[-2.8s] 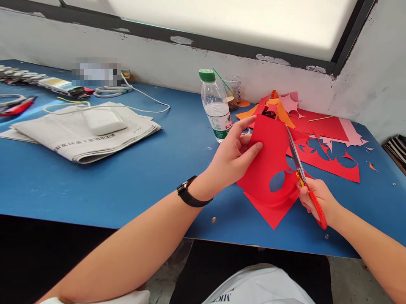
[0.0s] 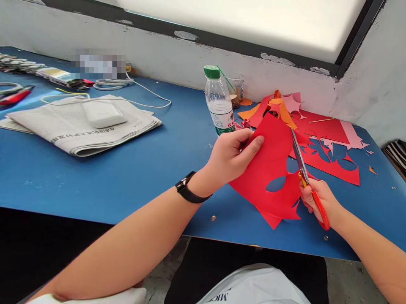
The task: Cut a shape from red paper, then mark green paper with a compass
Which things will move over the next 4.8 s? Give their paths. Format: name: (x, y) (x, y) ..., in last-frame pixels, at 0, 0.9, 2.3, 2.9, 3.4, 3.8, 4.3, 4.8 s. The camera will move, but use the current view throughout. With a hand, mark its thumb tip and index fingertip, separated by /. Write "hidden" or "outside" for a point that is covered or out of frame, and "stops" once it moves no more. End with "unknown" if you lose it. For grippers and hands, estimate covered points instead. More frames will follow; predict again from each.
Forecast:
red paper sheet with cutouts: (267, 160) (264, 160) (265, 159) (266, 154) (266, 154) (266, 153) (266, 151) (263, 151)
left hand: (265, 139)/(249, 154) (263, 135)/(247, 150) (262, 137)/(252, 148) (259, 139)/(257, 145) (257, 138)/(260, 140) (257, 145)/(262, 140) (259, 135)/(256, 133) (256, 130)/(258, 123)

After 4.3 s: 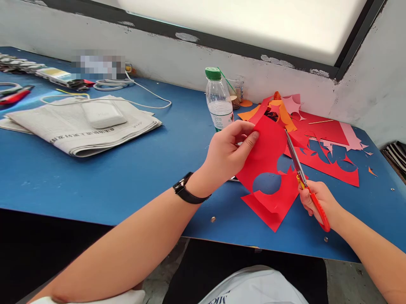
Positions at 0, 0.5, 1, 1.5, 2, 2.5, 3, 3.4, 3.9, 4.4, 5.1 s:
red paper sheet with cutouts: (266, 152) (264, 152) (263, 151) (263, 154) (262, 154) (260, 154) stops
left hand: (259, 136)/(256, 134) (256, 131)/(258, 125) (255, 132)/(258, 121) (255, 135)/(260, 125) (253, 135)/(259, 125) (251, 133)/(257, 125) stops

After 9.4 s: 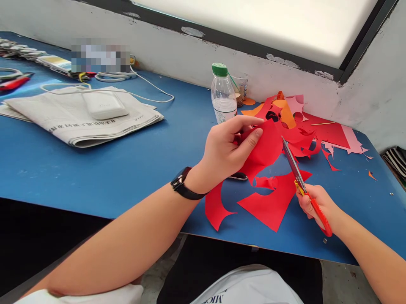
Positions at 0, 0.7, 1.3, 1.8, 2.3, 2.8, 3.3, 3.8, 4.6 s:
left hand: (258, 132)/(264, 126) (260, 132)/(265, 126) (261, 133)/(265, 127) (259, 132)/(265, 126) (261, 130)/(263, 123) (264, 134)/(267, 129) (265, 136)/(267, 129) (265, 135)/(267, 128) (260, 133)/(265, 128)

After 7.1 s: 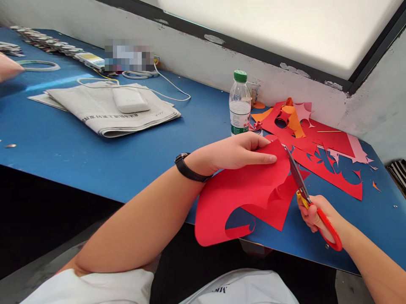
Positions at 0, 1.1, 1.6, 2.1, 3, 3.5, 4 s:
red-handled scissors: (304, 196) (305, 194) (305, 194) (305, 193) (309, 189) stops
red paper sheet with cutouts: (244, 186) (244, 185) (243, 185) (243, 186) (254, 171) (261, 158) (259, 158)
left hand: (280, 162)/(268, 168) (277, 164)/(267, 168) (278, 164)/(260, 164) (277, 165)/(262, 165) (265, 166)/(273, 160) (269, 141)/(262, 147) (270, 139)/(261, 146)
right hand: (303, 205)/(307, 217) (304, 205)/(310, 215) (305, 205)/(311, 216) (303, 205)/(312, 216) (305, 195)/(312, 209) stops

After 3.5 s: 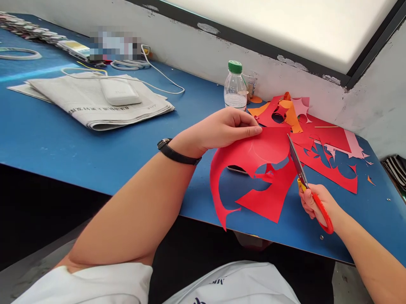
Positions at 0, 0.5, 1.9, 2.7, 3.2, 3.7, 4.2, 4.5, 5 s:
left hand: (265, 135)/(258, 141) (266, 133)/(257, 140) (265, 128)/(259, 136) (265, 124)/(256, 134) (265, 128)/(261, 135) stops

